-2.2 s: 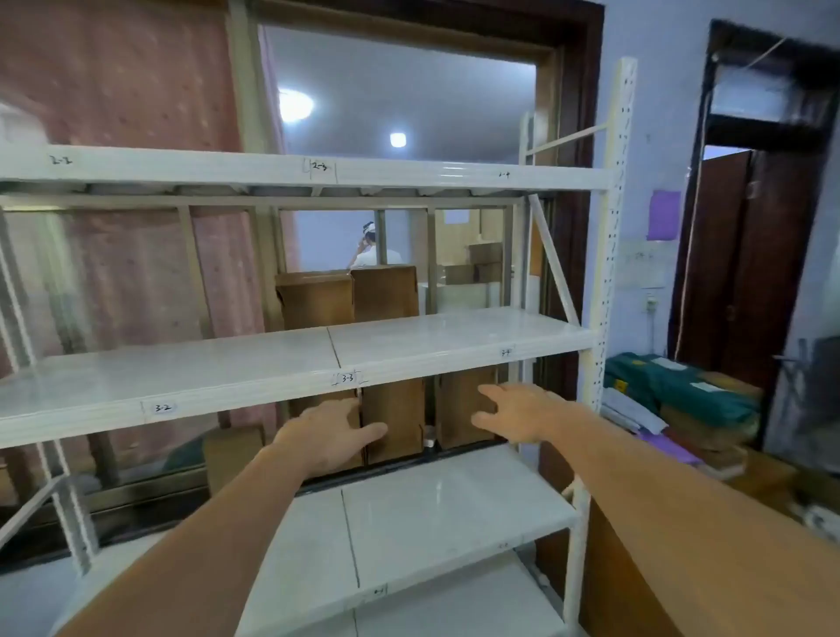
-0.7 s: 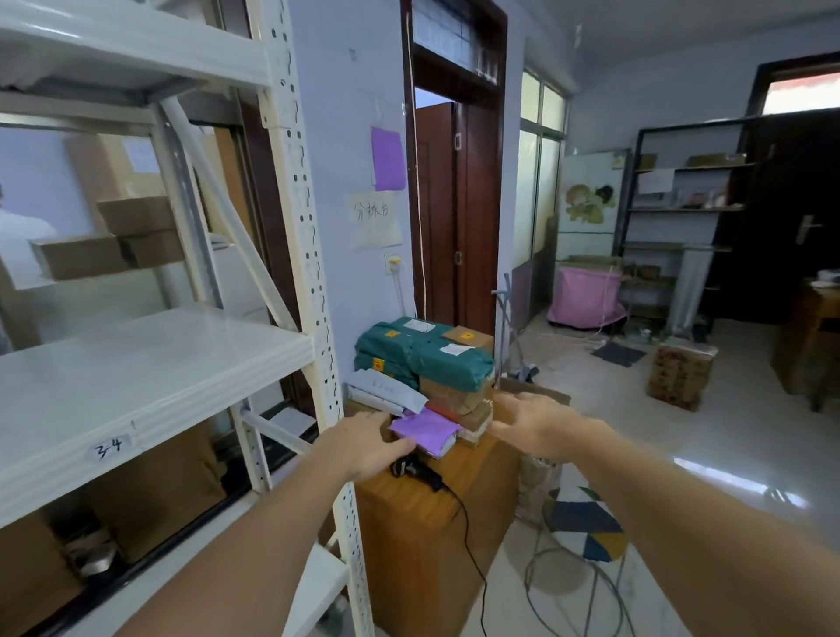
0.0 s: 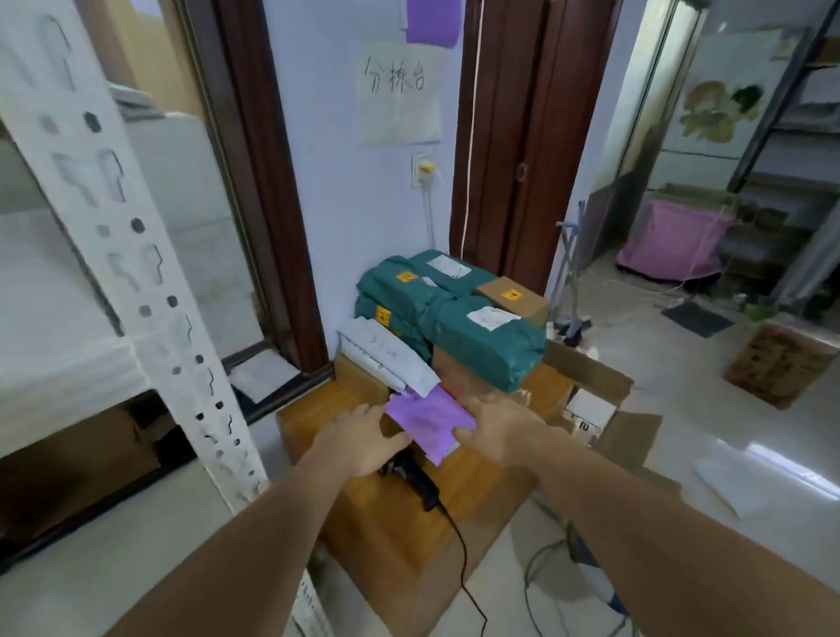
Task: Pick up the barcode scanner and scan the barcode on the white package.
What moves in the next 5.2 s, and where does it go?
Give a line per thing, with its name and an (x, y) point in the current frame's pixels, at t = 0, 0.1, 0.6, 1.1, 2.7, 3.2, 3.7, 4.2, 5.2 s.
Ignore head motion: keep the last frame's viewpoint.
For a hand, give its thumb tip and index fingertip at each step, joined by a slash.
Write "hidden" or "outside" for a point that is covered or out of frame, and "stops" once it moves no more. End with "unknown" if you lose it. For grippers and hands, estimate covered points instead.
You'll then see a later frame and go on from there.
black barcode scanner: (412, 473) (412, 473) (401, 459) (400, 468) (444, 377) (426, 310) (450, 317) (482, 313) (449, 335)
long white package marked 2-2: (391, 352) (391, 352) (391, 352) (391, 352) (356, 326) (388, 324) (431, 342) (425, 335) (418, 332)
left hand: (412, 428)/(386, 405) (411, 424)/(384, 407) (395, 452)/(370, 444) (378, 473)/(359, 483) (358, 362)/(367, 358) (389, 394)/(391, 379) (434, 353)/(435, 345) (441, 332)/(442, 327) (434, 343)/(432, 346)
right hand: (456, 426)/(462, 403) (451, 419)/(457, 399) (401, 476)/(406, 470) (405, 468)/(414, 456) (442, 390)/(444, 360) (405, 314)/(407, 310) (429, 325)/(431, 316) (457, 318)/(471, 313) (443, 356)/(443, 347)

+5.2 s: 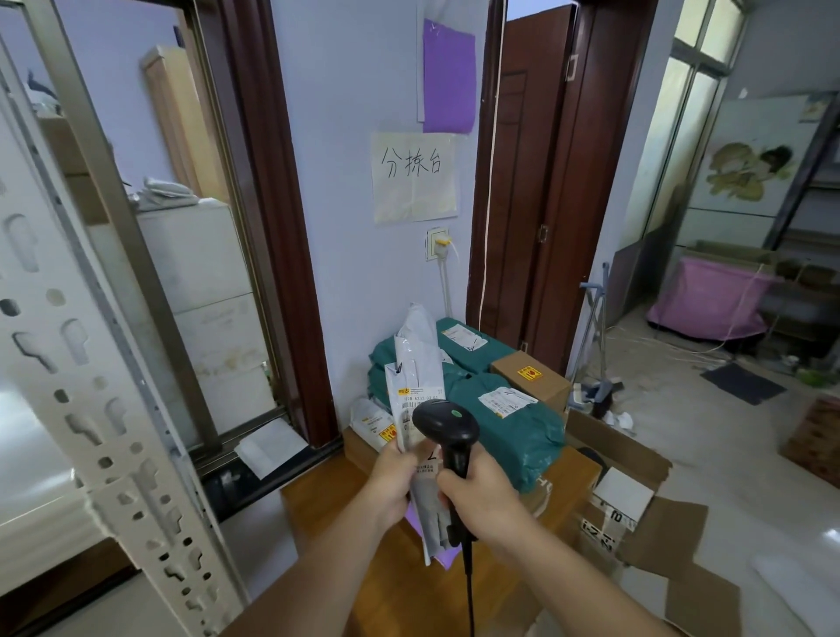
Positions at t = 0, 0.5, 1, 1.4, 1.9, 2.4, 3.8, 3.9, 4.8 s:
black barcode scanner: (451, 439) (449, 461) (471, 488) (518, 568) outside hidden hidden hidden hidden
long white package marked 2-2: (421, 427) (413, 443) (422, 467) (418, 542) outside hidden hidden hidden hidden
left hand: (437, 443)/(436, 443) (431, 458)/(429, 452) (446, 487)/(441, 485) (451, 553)/(434, 542) outside unknown
right hand: (440, 474)/(439, 465) (427, 489)/(431, 487) (448, 518)/(451, 521) (500, 609)/(505, 617) outside unknown

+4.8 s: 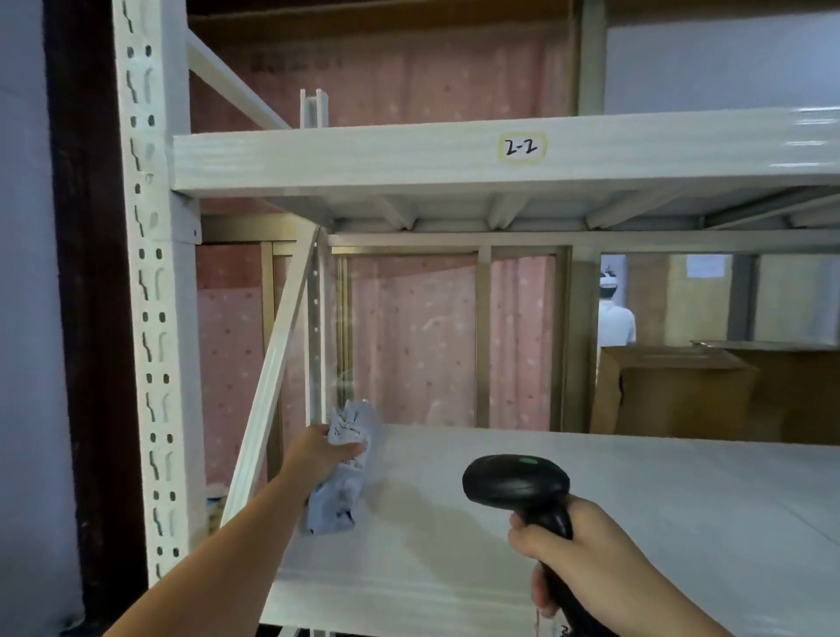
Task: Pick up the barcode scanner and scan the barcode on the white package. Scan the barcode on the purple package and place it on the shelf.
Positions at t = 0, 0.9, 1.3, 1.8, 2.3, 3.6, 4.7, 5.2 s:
black barcode scanner: (530, 496) outside hidden hidden hidden outside outside outside
left hand: (361, 451)/(347, 451) outside unknown
right hand: (508, 536)/(506, 529) outside unknown

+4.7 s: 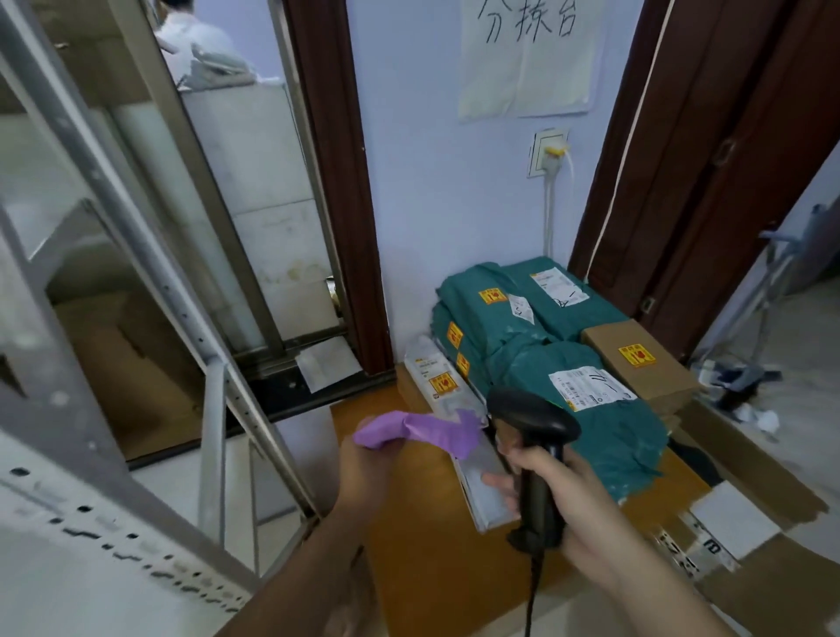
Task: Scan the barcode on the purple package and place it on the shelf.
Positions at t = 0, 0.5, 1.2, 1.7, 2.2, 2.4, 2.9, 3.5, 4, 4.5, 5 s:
black barcode scanner: (538, 436) (515, 428) (525, 418) (502, 411) (500, 414) (491, 416) (478, 446) (419, 503) outside hidden hidden
purple package: (417, 431) (437, 447) (443, 424) (445, 401) (448, 410) (449, 417) (431, 434) (346, 515) outside hidden hidden
left hand: (403, 441)/(408, 427) (416, 442)/(425, 413) (438, 421)/(437, 403) (445, 394)/(434, 374) (447, 402)/(439, 381) (448, 411)/(439, 388) (433, 429)/(426, 402) (354, 506)/(347, 478) outside unknown
right hand: (504, 456)/(504, 441) (486, 449)/(471, 432) (501, 444)/(507, 442) (489, 453)/(499, 436) (483, 452)/(488, 444) (478, 453)/(487, 448) (451, 482)/(457, 489) (403, 557)/(425, 590) outside unknown

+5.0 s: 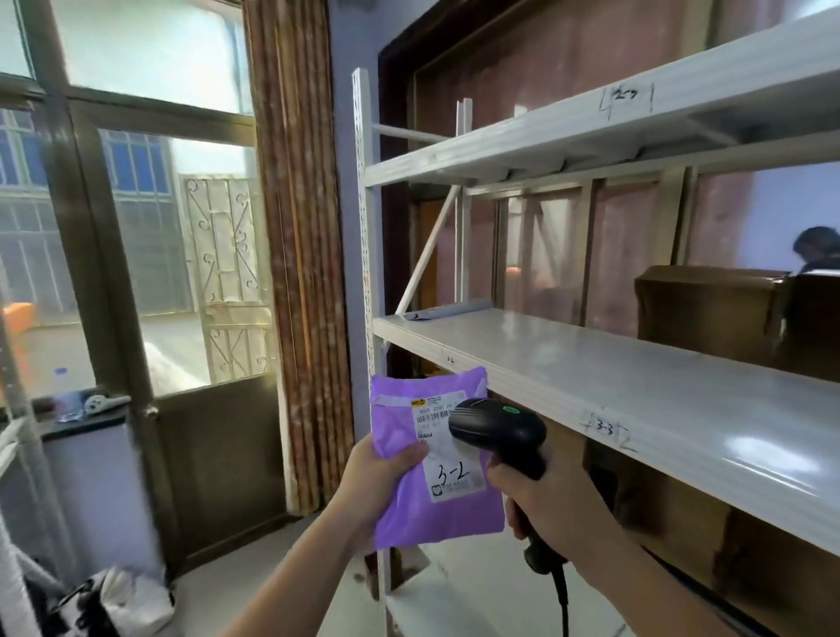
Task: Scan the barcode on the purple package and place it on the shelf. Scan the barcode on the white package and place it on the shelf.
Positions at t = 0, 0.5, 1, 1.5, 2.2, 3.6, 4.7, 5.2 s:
black barcode scanner: (509, 437) (444, 340) (444, 320) (472, 324) (437, 387) hidden hidden hidden
purple package: (434, 457) (409, 356) (438, 313) (480, 310) (473, 316) stops
left hand: (423, 451)/(421, 437) (394, 345)/(391, 340) (425, 298)/(424, 292) (472, 297)/(469, 285) (515, 346)/(544, 334) unknown
right hand: (491, 470)/(498, 485) (431, 357)/(434, 368) (425, 334)/(426, 348) (452, 337)/(451, 348) (425, 395)/(424, 407) unknown

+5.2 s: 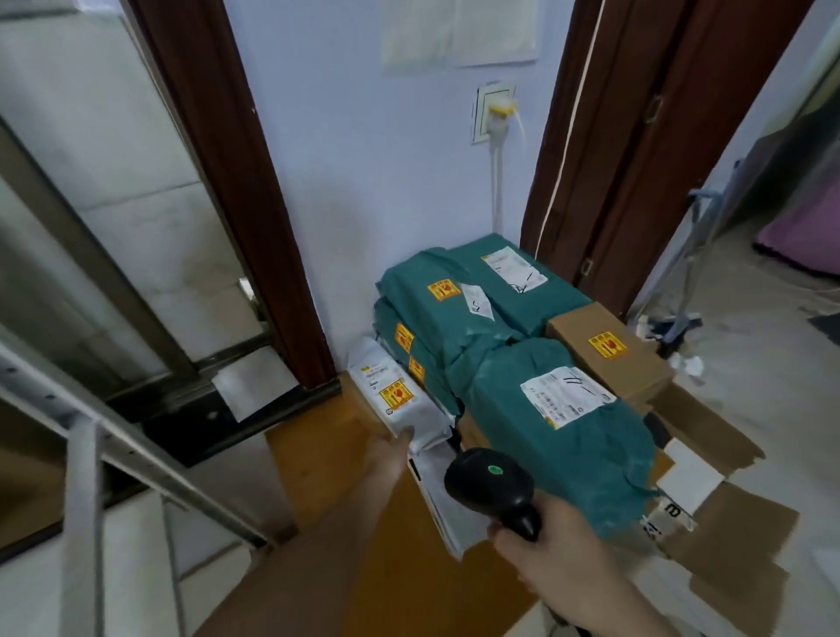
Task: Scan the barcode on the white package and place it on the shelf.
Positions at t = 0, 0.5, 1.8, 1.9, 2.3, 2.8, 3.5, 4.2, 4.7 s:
black barcode scanner: (497, 493) (517, 471) (427, 464) (423, 465) (435, 488) outside hidden hidden hidden
white package with yellow fragile sticker: (398, 397) (396, 394) (371, 426) (370, 428) (360, 455) outside hidden hidden hidden
left hand: (412, 432)/(400, 434) (430, 406)/(393, 428) (411, 511)/(386, 480) (409, 512)/(384, 484) (392, 526)/(368, 501) outside unknown
right hand: (492, 534)/(500, 532) (509, 512)/(502, 493) (423, 516)/(425, 506) (417, 518)/(420, 508) (435, 552)/(445, 540) outside unknown

